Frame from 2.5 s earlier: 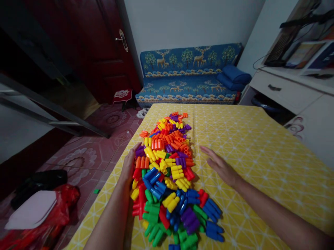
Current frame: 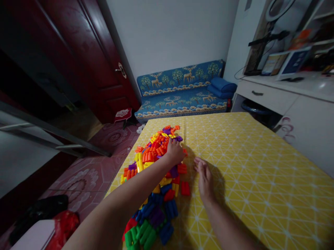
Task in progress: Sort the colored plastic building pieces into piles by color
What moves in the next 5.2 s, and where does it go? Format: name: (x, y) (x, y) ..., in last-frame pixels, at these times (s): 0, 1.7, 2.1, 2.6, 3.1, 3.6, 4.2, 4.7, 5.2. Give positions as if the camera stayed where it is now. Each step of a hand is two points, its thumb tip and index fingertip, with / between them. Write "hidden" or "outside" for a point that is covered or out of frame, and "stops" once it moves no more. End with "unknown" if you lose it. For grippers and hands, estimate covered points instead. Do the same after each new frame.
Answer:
heap of multicolored building pieces: (155, 174) (159, 172) (154, 176) (152, 180) (152, 179) (146, 186) (151, 176) (153, 179) (153, 178)
left hand: (187, 153)/(182, 147) (166, 124)/(163, 128) (146, 142)/(141, 144) (125, 159)/(126, 159) (120, 203)/(119, 188) outside/(116, 221) (156, 221)/(163, 201) (229, 227)/(221, 217) (225, 221)/(218, 195)
right hand: (201, 163)/(196, 158) (200, 162)/(193, 160) (198, 162)/(192, 160) (200, 162)/(193, 160) (199, 163)/(192, 162) (196, 165)/(190, 164) (190, 167)/(188, 164) (202, 157)/(194, 156) (176, 146)/(180, 152)

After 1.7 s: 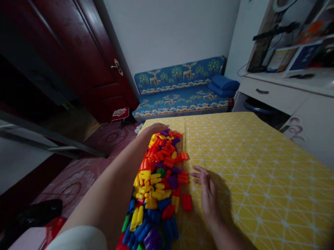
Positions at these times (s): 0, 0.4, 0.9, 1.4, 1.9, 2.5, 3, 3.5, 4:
heap of multicolored building pieces: (157, 179) (151, 183) (149, 190) (148, 190) (140, 204) (146, 189) (149, 191) (150, 189) (151, 186)
left hand: (164, 126)/(161, 130) (142, 145)/(137, 148) (117, 167)/(119, 166) (110, 222)/(110, 201) outside (151, 246)/(160, 222) outside/(230, 243) (236, 249)/(226, 213) (236, 246)/(226, 204)
right hand: (203, 172)/(195, 168) (202, 173)/(194, 168) (204, 172)/(195, 168) (203, 173)/(194, 170) (199, 176)/(192, 173) (192, 178)/(189, 173) (205, 166)/(196, 163) (175, 151)/(180, 157) (167, 137)/(169, 135)

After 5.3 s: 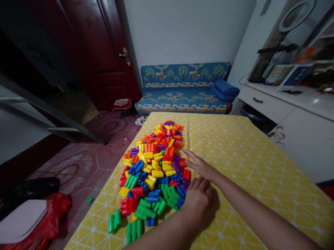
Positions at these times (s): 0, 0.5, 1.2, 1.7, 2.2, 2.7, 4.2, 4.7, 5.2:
left hand: (218, 200)/(216, 192) (197, 193)/(195, 201) (198, 193)/(201, 195) (204, 206)/(202, 213) (200, 200)/(199, 209) (204, 199)/(202, 208) (195, 167)/(194, 158) (207, 178)/(198, 162) (206, 178)/(198, 163)
right hand: (185, 161)/(182, 150) (191, 188)/(192, 167) (169, 184)/(163, 171) (180, 157)/(177, 148) (189, 182)/(185, 169) (190, 176)/(186, 171) (197, 155)/(195, 152) (178, 147)/(176, 136) unknown

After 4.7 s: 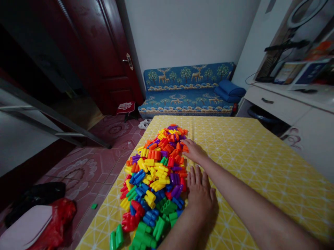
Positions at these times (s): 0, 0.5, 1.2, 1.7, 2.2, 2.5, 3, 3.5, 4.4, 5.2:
orange building piece: hidden hidden (214, 143) (214, 126) stops
orange building piece: hidden hidden (211, 149) (213, 136) (209, 139) (208, 136) (211, 129) stops
orange building piece: hidden hidden hidden hidden hidden hidden hidden (178, 160) (207, 150) (217, 140)

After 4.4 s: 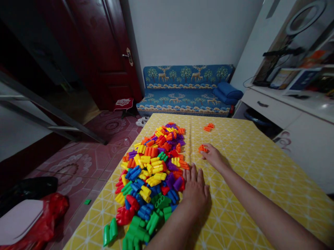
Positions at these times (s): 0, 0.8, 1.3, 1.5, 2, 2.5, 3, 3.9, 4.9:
orange building piece: (203, 149) (213, 139) (210, 136) (211, 134) stops
purple building piece: hidden hidden hidden hidden hidden (181, 144) (214, 155) (237, 138) (233, 134)
small purple building piece: hidden hidden hidden hidden hidden hidden hidden (247, 139) (241, 134)
right hand: (201, 151)/(202, 146) (212, 142)/(211, 137) (205, 144)/(206, 139) (205, 143)/(207, 138) (184, 145)/(182, 134) (180, 145)/(179, 137) (211, 155)/(209, 151) (229, 145)/(233, 139) (184, 146)/(179, 140)

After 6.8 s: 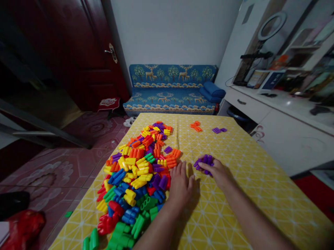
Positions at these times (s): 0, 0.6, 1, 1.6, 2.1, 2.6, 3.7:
purple building piece: (207, 160) (217, 164) (210, 160) (208, 168) (226, 138) (226, 139) (228, 133)
purple building piece: (200, 164) (205, 161) (203, 159) (209, 161) (215, 164) (215, 160) (221, 137)
purple building piece: (208, 171) (191, 172) (192, 174) (191, 174) (192, 175) (192, 175) (194, 180)
left hand: (192, 177)/(186, 162) (187, 175)/(188, 164) (189, 178)/(194, 171) (189, 172)/(188, 178) (193, 176)/(194, 178) (192, 176)/(193, 177) (196, 187)/(197, 175)
right hand: (199, 162)/(199, 159) (213, 159)/(220, 151) (208, 162)/(206, 157) (205, 168)/(203, 163) (225, 137)/(229, 134) (213, 160)/(211, 155) (224, 136)/(228, 134)

